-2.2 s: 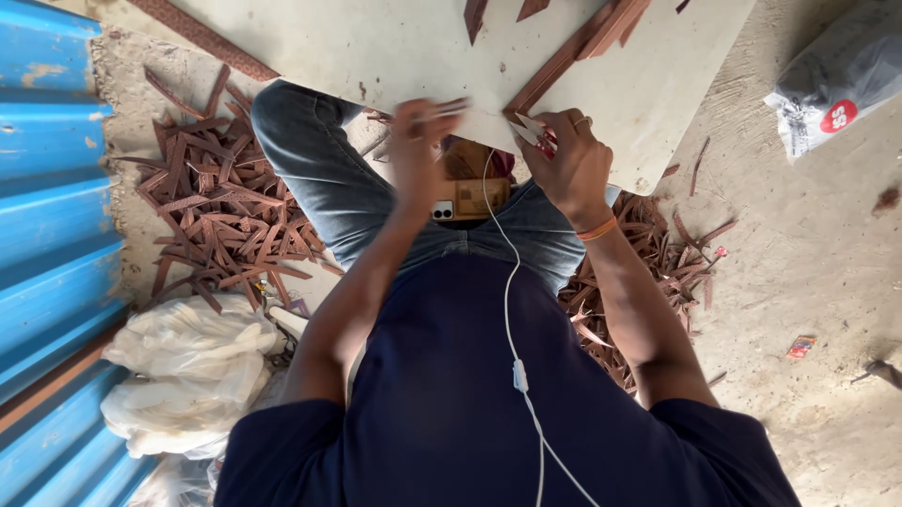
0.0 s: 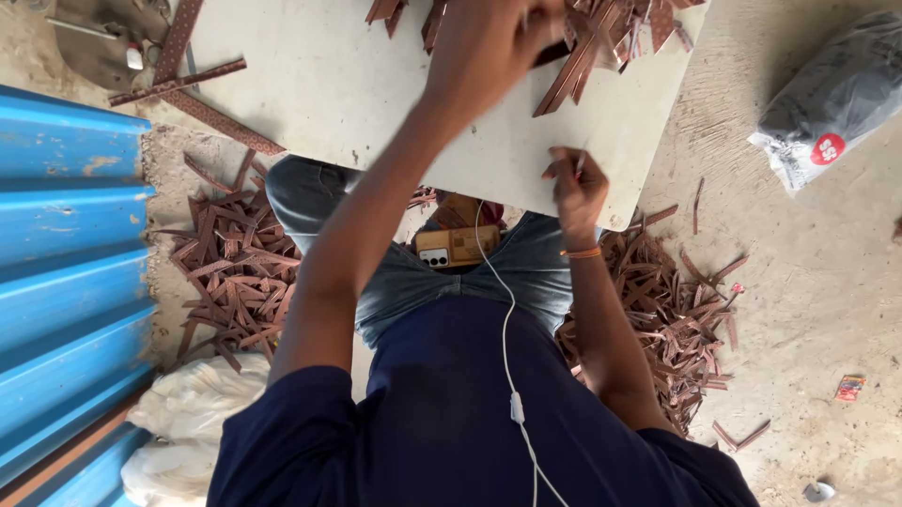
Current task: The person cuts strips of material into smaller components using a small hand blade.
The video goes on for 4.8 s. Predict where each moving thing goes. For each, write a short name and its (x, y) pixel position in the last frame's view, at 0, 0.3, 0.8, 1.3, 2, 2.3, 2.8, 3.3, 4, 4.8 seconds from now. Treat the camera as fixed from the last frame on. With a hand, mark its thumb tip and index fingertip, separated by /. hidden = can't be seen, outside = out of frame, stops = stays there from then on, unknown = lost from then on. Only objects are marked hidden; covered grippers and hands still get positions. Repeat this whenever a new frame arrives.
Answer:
red-handled thread snips: (578, 168) (622, 186) (616, 191) (565, 141) (533, 162) (526, 165) (522, 162) (515, 161) stops
brown V-shaped strap: hidden (543, 167) (511, 132) (503, 139) (499, 134) (501, 138) stops
left hand: (552, 42)/(553, 39) (530, 176)/(535, 176) (507, 165)/(501, 147) (498, 166)/(493, 151) (496, 158)/(496, 147) (494, 146)/(494, 146) (495, 148)/(492, 149) (489, 148)/(490, 150) (494, 164)/(491, 162) (485, 154)/(486, 153)
right hand: (563, 151)/(554, 154) (647, 160)/(596, 165) (592, 176)/(601, 182) (560, 134)/(558, 120) (510, 163)/(514, 147) (518, 166)/(527, 145) (512, 161)/(516, 151) (511, 158)/(513, 155) (509, 159)/(513, 153) (510, 160)/(521, 159)

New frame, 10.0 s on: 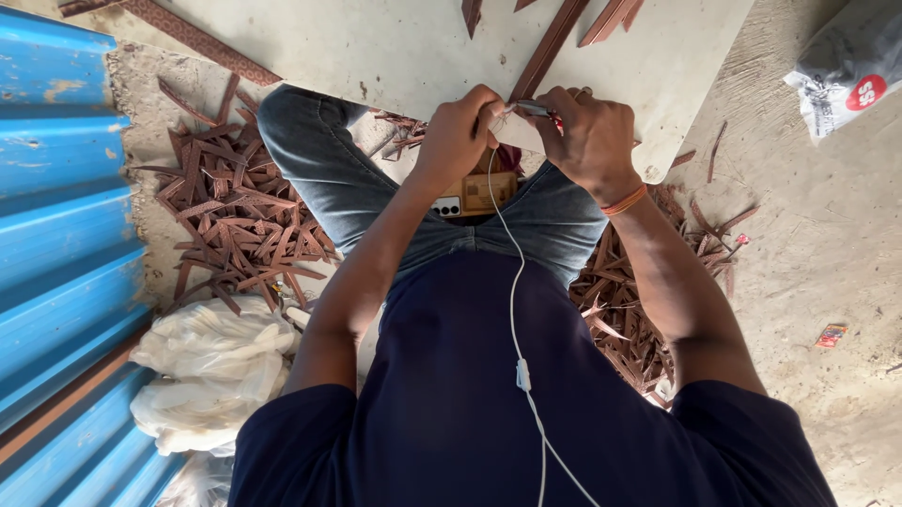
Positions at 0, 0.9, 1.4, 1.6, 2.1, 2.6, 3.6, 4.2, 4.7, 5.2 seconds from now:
red-handled thread snips: (538, 110) (535, 111) (532, 112) (538, 112) (535, 116) (542, 135) (591, 116) (550, 141) (585, 179) (742, 144)
brown V-shaped strap: hidden hidden hidden hidden hidden hidden hidden (507, 53) (568, 144) (542, 94)
left hand: (497, 107)/(498, 109) (490, 98)/(495, 101) (489, 105)/(493, 108) (490, 108)/(494, 110) (483, 103)/(491, 106) (356, 150)/(371, 145) outside (507, 181)/(506, 163) (512, 117)/(558, 137) (536, 102)/(548, 103)
right hand: (531, 112)/(544, 113) (527, 114)/(547, 120) (524, 115)/(543, 109) (527, 110)/(545, 112) (528, 118)/(543, 121) (532, 128)/(545, 128) (568, 106)/(560, 103) (515, 140)/(527, 112) (587, 157)/(570, 154) (711, 120)/(718, 108)

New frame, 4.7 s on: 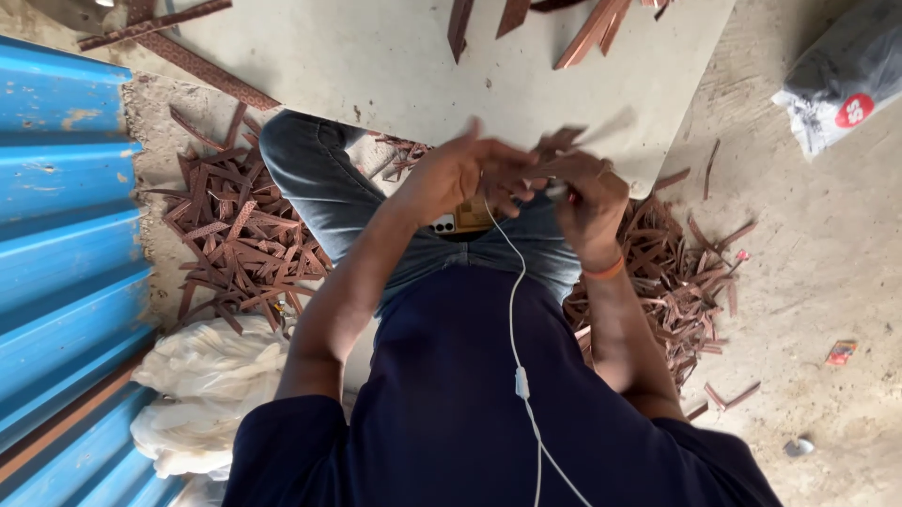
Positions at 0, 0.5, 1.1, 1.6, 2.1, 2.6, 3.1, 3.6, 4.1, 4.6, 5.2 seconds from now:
red-handled thread snips: (562, 190) (716, 155) (587, 127) (598, 135) (552, 145) (550, 145) (553, 146) (550, 145) (546, 138) (548, 137) (563, 147)
brown V-shaped strap: (543, 158) (523, 112) (525, 107) (531, 106) (534, 105) (530, 107) (533, 108) (524, 105) (523, 105) (516, 106) (524, 106)
left hand: (487, 133)/(533, 151) (517, 119)/(529, 120) (523, 129)/(520, 112) (527, 114)/(522, 114) (522, 111)/(522, 115) (515, 124)/(518, 116) (521, 119)/(520, 112) (513, 101)/(513, 103) (514, 110)/(510, 108) (507, 109)/(503, 106) (520, 118)/(512, 113)
right hand: (564, 170)/(546, 167) (685, 133)/(692, 122) (570, 118)/(586, 118) (565, 125)/(583, 109) (547, 145)/(552, 129) (549, 138)/(547, 126) (552, 139)/(551, 124) (545, 136)/(544, 121) (544, 132)/(544, 118) (533, 129)/(541, 114) (560, 146)/(566, 130)

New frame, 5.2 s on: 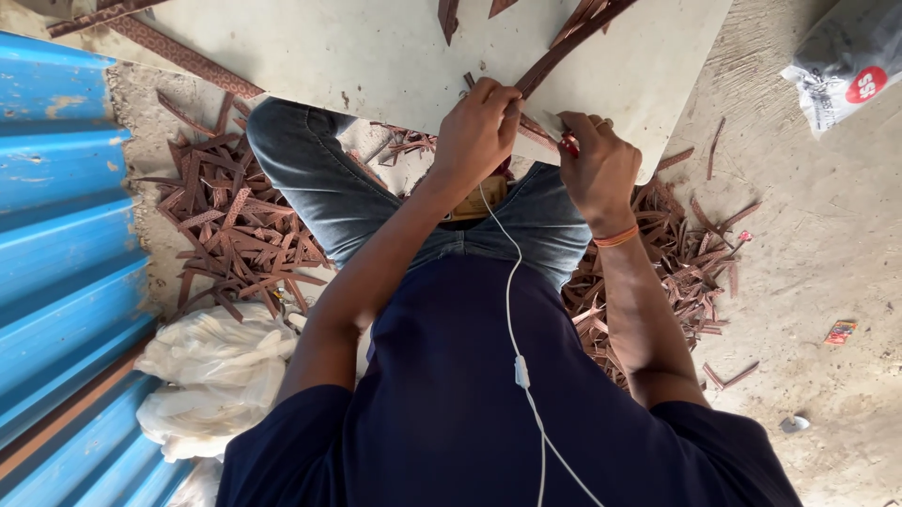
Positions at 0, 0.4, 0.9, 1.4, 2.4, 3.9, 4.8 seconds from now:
red-handled thread snips: (565, 135) (584, 134) (543, 129) (543, 124) (541, 114) (541, 122) (532, 120)
left hand: (520, 106)/(512, 101) (519, 104)/(510, 106) (514, 102)/(508, 104) (504, 96)/(501, 104) (502, 103)/(504, 102) (496, 96)/(497, 99) (487, 86)/(491, 97)
right hand: (562, 134)/(568, 117) (567, 126)/(578, 116) (538, 125)/(542, 110) (539, 113)/(540, 114) (536, 104)/(540, 107) (532, 118)/(540, 114) (524, 116)/(541, 117)

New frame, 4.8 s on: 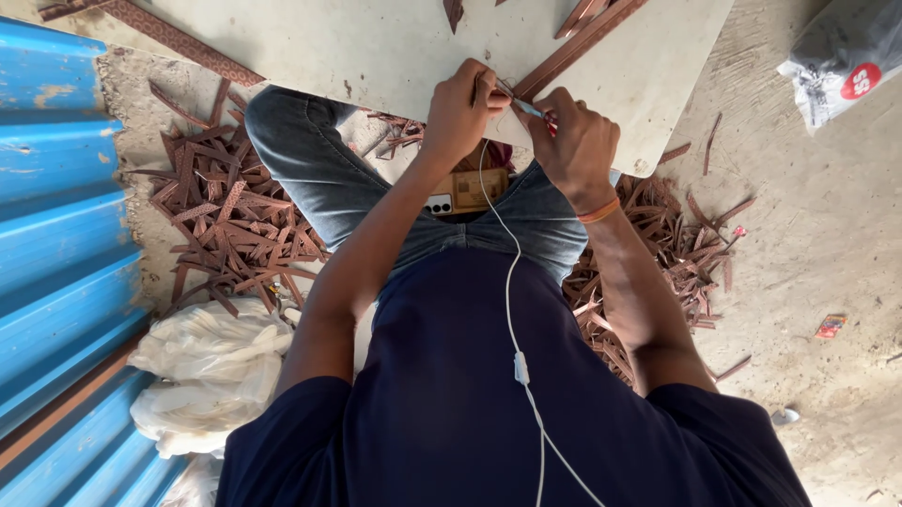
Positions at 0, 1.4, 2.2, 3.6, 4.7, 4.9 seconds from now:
red-handled thread snips: (537, 113) (360, 257) (585, 126) (578, 124) (591, 127) (566, 131)
brown V-shaped strap: (526, 92) (239, 264) hidden hidden hidden hidden
brown V-shaped strap: hidden hidden hidden (532, 95) (550, 88) (549, 87)
left hand: (492, 77)/(495, 89) (422, 151)/(430, 155) outside (519, 111)/(518, 91) (541, 100)/(537, 95) (542, 100)/(537, 99)
right hand: (529, 109)/(546, 109) (362, 248)/(332, 210) (566, 107)/(566, 112) (560, 115)/(569, 112) (560, 110)/(581, 102) (553, 127)/(569, 123)

